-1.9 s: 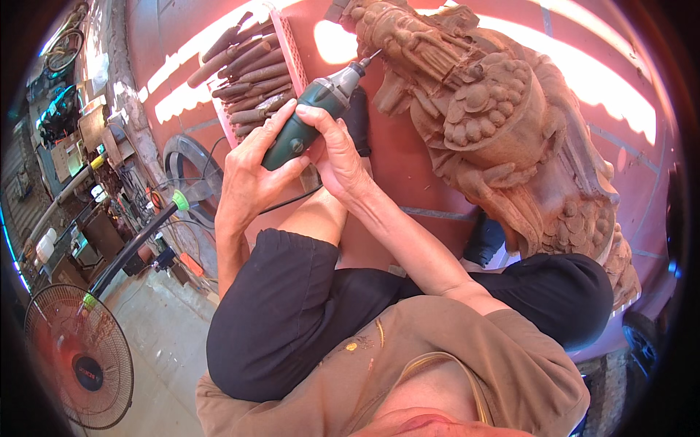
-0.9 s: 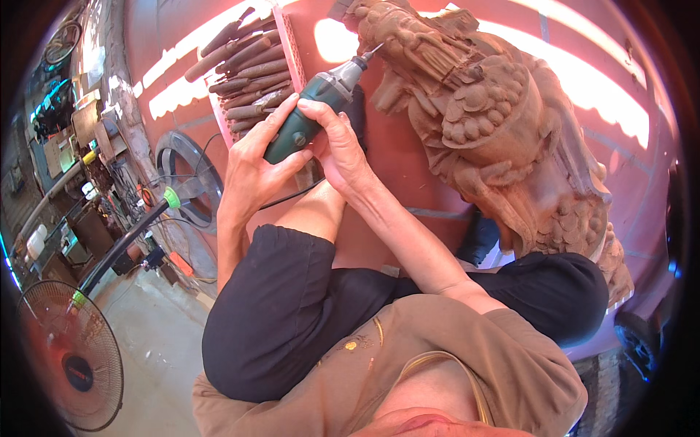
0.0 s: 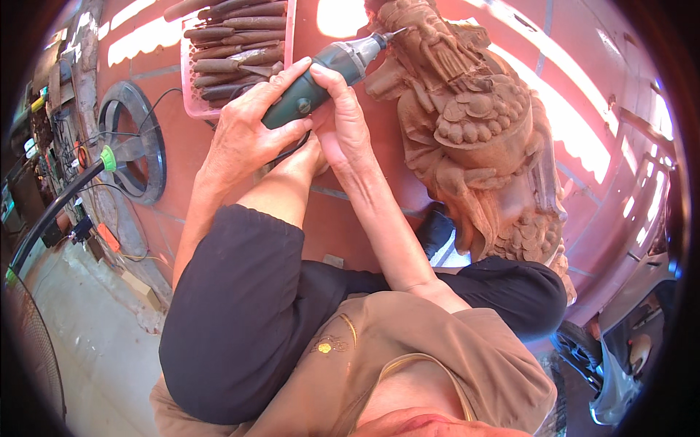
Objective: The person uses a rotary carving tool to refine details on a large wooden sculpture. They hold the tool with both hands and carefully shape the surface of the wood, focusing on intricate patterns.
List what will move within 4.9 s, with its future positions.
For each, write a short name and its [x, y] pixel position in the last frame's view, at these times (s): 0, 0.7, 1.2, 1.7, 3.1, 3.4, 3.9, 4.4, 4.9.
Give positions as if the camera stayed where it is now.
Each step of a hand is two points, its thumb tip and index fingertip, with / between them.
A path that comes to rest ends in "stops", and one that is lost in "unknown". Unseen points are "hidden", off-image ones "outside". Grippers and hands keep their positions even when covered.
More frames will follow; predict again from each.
left hand: [306, 122]/[307, 58] [306, 122]/[308, 59] [303, 129]/[305, 66] [304, 124]/[307, 62] [305, 119]/[310, 58] [306, 111]/[318, 47] [306, 111]/[316, 49] [297, 121]/[304, 59] [302, 117]/[309, 54]
right hand: [319, 68]/[306, 67] [319, 67]/[305, 67] [318, 73]/[303, 72] [318, 73]/[303, 71] [322, 66]/[308, 66] [328, 56]/[314, 52] [327, 57]/[313, 55] [315, 68]/[300, 69] [318, 63]/[305, 63]

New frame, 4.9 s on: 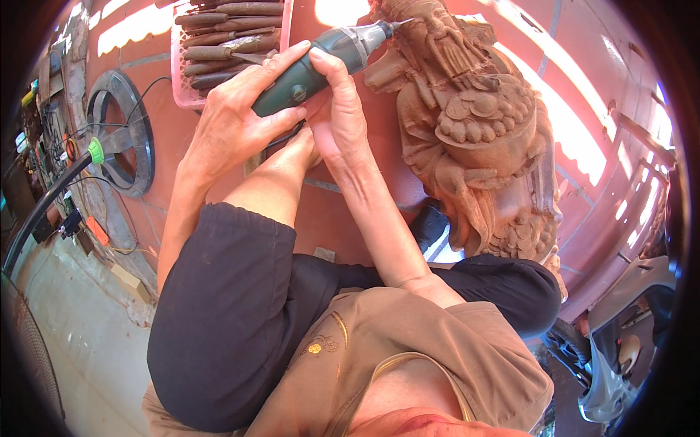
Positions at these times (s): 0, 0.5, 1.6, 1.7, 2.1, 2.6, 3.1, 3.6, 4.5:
right hand: [317, 53]/[302, 52] [313, 60]/[299, 59] [332, 50]/[320, 46] [330, 51]/[319, 47] [320, 57]/[308, 55] [318, 60]/[301, 59] [329, 52]/[317, 48] [318, 60]/[301, 59] [316, 61]/[300, 61]

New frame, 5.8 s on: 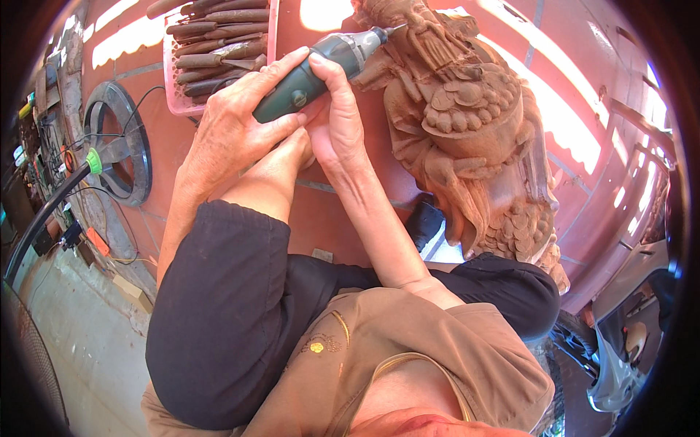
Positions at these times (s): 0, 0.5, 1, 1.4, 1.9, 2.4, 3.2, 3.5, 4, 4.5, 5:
green and grey rotary carving tool: [317, 71] [319, 73] [318, 69] [318, 73] [316, 72] [317, 69] [320, 73] [331, 67] [322, 72] [319, 75] [318, 81]
left hand: [297, 116]/[305, 48] [300, 117]/[304, 51] [296, 113]/[305, 47] [298, 118]/[306, 52] [298, 119]/[304, 50] [299, 115]/[307, 45] [300, 117]/[310, 50] [306, 111]/[318, 44] [299, 115]/[311, 48] [298, 120]/[308, 52] [300, 125]/[308, 59]

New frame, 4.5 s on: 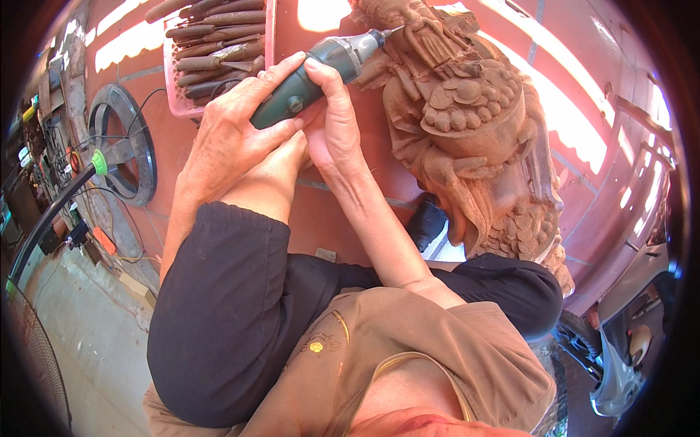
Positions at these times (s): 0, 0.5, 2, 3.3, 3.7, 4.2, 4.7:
green and grey rotary carving tool: [314, 75] [314, 81] [318, 84] [319, 90] [323, 92] [322, 91] [327, 95]
left hand: [295, 121]/[301, 53] [297, 126]/[302, 60] [303, 129]/[303, 67] [305, 133]/[306, 70] [304, 134]/[310, 71] [301, 133]/[309, 70] [307, 134]/[315, 73]

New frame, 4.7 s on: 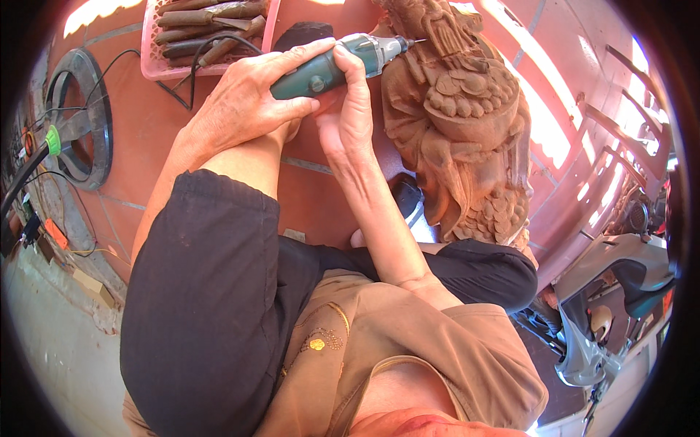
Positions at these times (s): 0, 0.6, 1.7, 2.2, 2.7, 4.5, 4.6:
left hand: [309, 103]/[330, 40] [310, 108]/[339, 46] [303, 96]/[341, 36] [296, 93]/[322, 29] [300, 96]/[322, 32] [305, 97]/[341, 38] [305, 97]/[342, 37]
right hand: [342, 52]/[331, 44] [352, 58]/[333, 49] [349, 50]/[332, 40] [335, 41]/[318, 32] [333, 41]/[318, 32] [352, 51]/[330, 40] [353, 51]/[330, 40]

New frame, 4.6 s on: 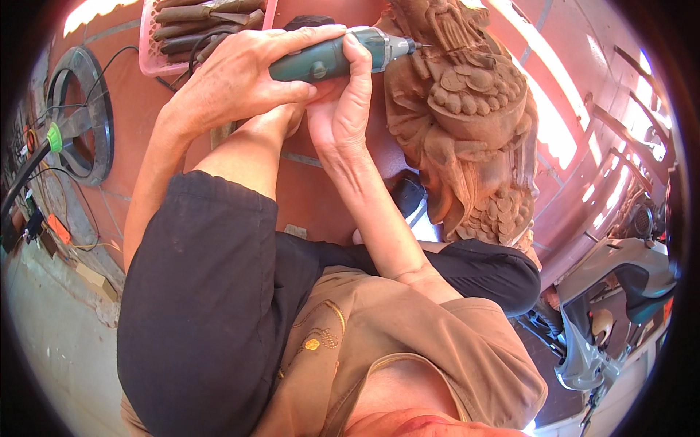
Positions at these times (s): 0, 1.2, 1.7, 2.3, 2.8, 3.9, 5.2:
green and grey rotary carving tool: [341, 56] [324, 45] [327, 45] [341, 46] stops
left hand: [304, 87]/[341, 26] [289, 81]/[315, 16] [293, 83]/[321, 19] [303, 72]/[347, 15] [304, 78]/[352, 22] [303, 78]/[351, 24] [297, 81]/[346, 22]
right hand: [353, 40]/[330, 29] [333, 29]/[309, 20] [334, 30]/[311, 20] [359, 30]/[328, 16] [363, 36]/[332, 22] [365, 36]/[337, 21] [361, 33]/[331, 19]

